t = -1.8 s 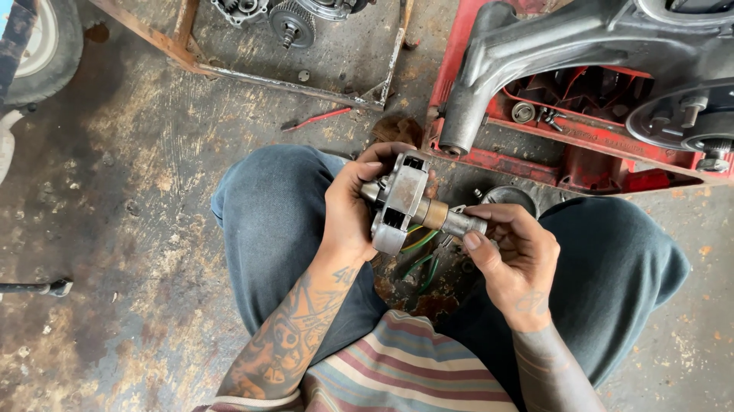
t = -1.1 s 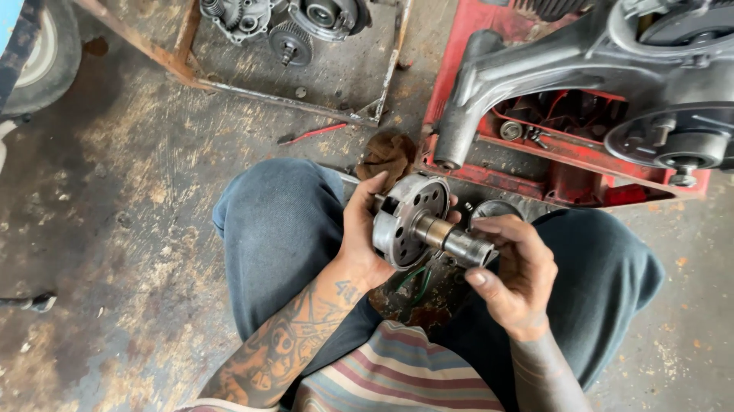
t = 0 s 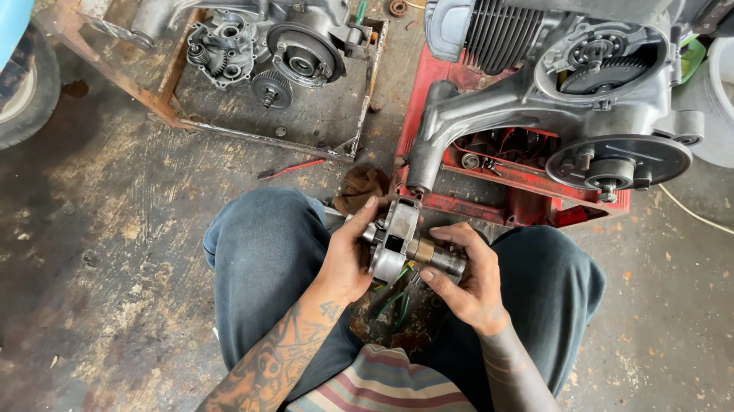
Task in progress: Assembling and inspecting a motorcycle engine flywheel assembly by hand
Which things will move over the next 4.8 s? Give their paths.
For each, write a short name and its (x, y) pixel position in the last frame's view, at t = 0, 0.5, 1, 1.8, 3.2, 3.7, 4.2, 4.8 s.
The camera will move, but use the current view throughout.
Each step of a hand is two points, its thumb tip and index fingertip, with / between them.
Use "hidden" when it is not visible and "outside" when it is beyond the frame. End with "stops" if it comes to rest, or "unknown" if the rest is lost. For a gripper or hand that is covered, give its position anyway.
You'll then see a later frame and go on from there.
round metal flywheel assembly with shaft: (400, 243) (394, 240) (390, 240) (390, 239) (387, 246) (384, 240) (383, 242) (388, 245)
left hand: (379, 196)/(401, 195) (371, 185)/(398, 190) (363, 189)/(394, 196) (359, 190)/(392, 195) (376, 207)/(390, 203) (374, 207)/(382, 203) (372, 208)/(385, 203) (374, 212)/(392, 208)
right hand: (419, 275)/(433, 235) (413, 272)/(429, 239) (416, 272)/(431, 241) (421, 272)/(432, 244) (438, 274)/(448, 256) (427, 277)/(450, 239) (430, 272)/(452, 249) (435, 270)/(446, 264)

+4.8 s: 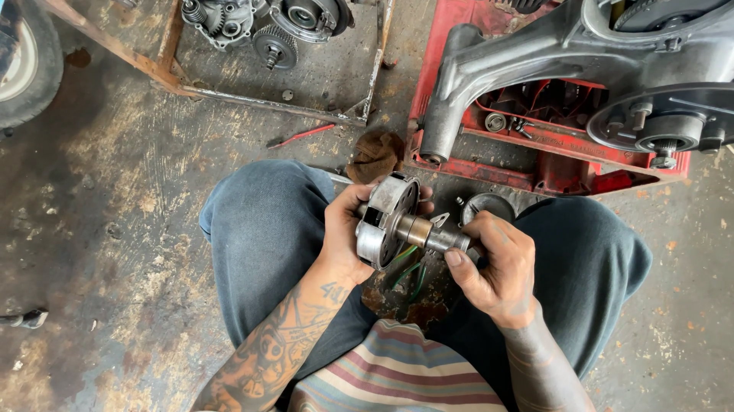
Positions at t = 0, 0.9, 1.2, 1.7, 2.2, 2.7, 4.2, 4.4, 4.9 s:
round metal flywheel assembly with shaft: (395, 223) (394, 222) (391, 219) (392, 219) (390, 218) (392, 223) (497, 242) (475, 239) (438, 205)
left hand: (378, 186)/(399, 181) (375, 185)/(392, 178) (376, 183)/(393, 176) (375, 182)/(391, 175) (374, 184)/(392, 174) (370, 193)/(393, 172) (429, 259)/(439, 155) (454, 267)/(458, 193) (406, 220)/(400, 180)
right hand: (447, 252)/(459, 244) (458, 234)/(462, 268) (430, 258)/(451, 220) (432, 248)/(453, 221) (435, 247)/(451, 224) (444, 218)/(451, 265) (421, 267)/(562, 204) (425, 260)/(513, 212) (462, 257)/(508, 188)

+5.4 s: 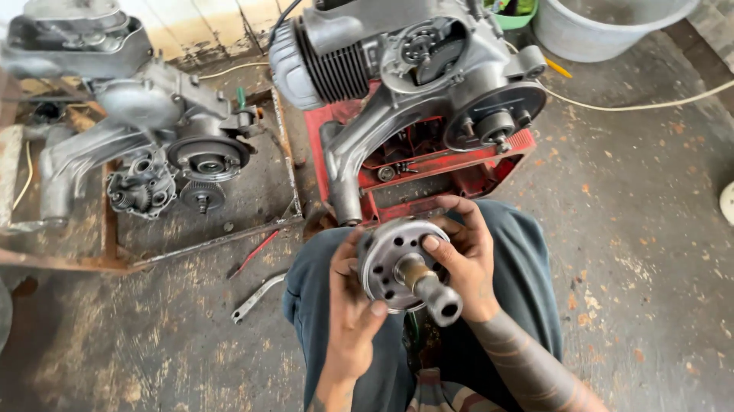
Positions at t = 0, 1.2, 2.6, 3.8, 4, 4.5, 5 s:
round metal flywheel assembly with shaft: (406, 267) (356, 269) (406, 292) (446, 320) stops
left hand: (385, 304)/(366, 257) (316, 267)/(329, 251) (441, 342)/(374, 249) (443, 355)/(449, 295) (446, 355)/(442, 283) (450, 357)/(437, 281) (445, 365)/(441, 293)
right hand: (425, 250)/(439, 206) (391, 297)/(390, 233) (428, 277)/(423, 245) (460, 301)/(458, 284) (453, 303)/(454, 282) (462, 358)/(448, 275) (436, 323)/(448, 279)

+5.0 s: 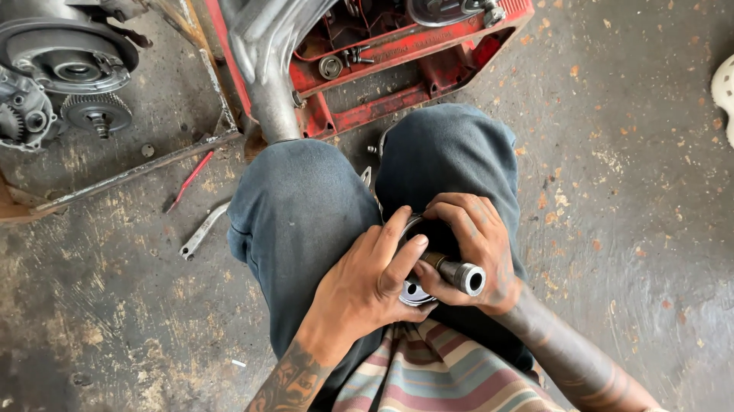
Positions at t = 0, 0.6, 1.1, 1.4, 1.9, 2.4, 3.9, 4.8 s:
left hand: (426, 302)/(419, 236) (424, 308)/(412, 228) (444, 300)/(408, 201) (435, 307)/(414, 207) (436, 307)/(413, 206) (433, 311)/(413, 208) (431, 314)/(419, 222) (437, 308)/(417, 212)
right hand: (414, 268)/(427, 213) (415, 270)/(426, 211) (473, 248)/(500, 261) (481, 278)/(477, 240) (474, 273)/(478, 239) (465, 259)/(494, 243) (477, 249)/(501, 268) (489, 240)/(488, 255)

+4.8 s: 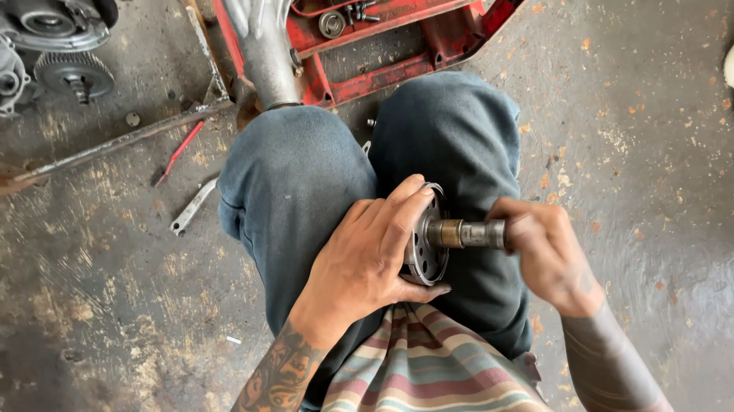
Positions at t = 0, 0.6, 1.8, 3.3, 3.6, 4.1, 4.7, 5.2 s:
round metal flywheel assembly with shaft: (428, 233) (417, 243) (437, 244) (446, 251) (442, 243) (438, 246) (451, 235) (458, 261)
left hand: (442, 288)/(425, 189) (416, 283)/(405, 185) (451, 292)/(417, 199) (449, 283)/(442, 231) (454, 281)/(422, 194) (448, 280)/(419, 193) (462, 284)/(408, 194) (468, 332)/(440, 196)
right hand: (500, 219)/(497, 234) (441, 234)/(425, 191) (469, 233)/(466, 196) (449, 224)/(450, 202) (441, 202)/(456, 190) (435, 207)/(452, 197) (450, 272)/(489, 222) (523, 306)/(496, 274)

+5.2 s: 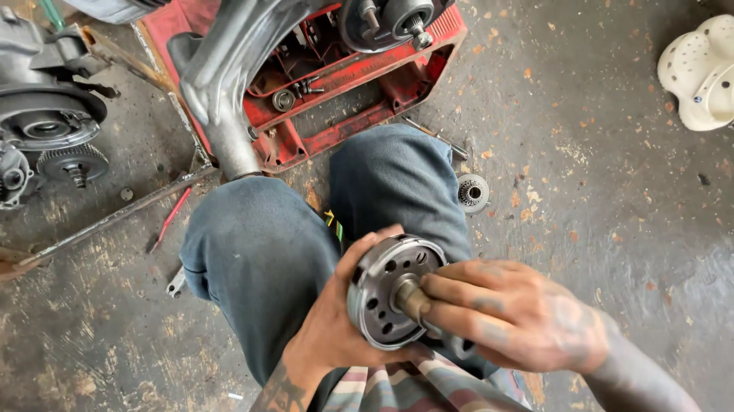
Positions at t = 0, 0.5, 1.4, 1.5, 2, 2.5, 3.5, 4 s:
round metal flywheel assembly with shaft: (400, 292) (400, 276) (395, 271) (396, 270) (393, 268) (393, 263) (388, 255) (389, 256)
left hand: (425, 358)/(379, 234) (417, 323)/(381, 237) (422, 319)/(377, 237) (413, 332)/(376, 237) (403, 315)/(380, 241) (408, 306)/(382, 235) (411, 293)/(379, 227) (411, 292)/(379, 227)
right hand: (458, 328)/(428, 302) (409, 313)/(419, 217) (406, 322)/(407, 248) (408, 324)/(408, 252) (405, 324)/(404, 265) (410, 317)/(405, 265) (401, 301)/(400, 255) (401, 301)/(400, 254)

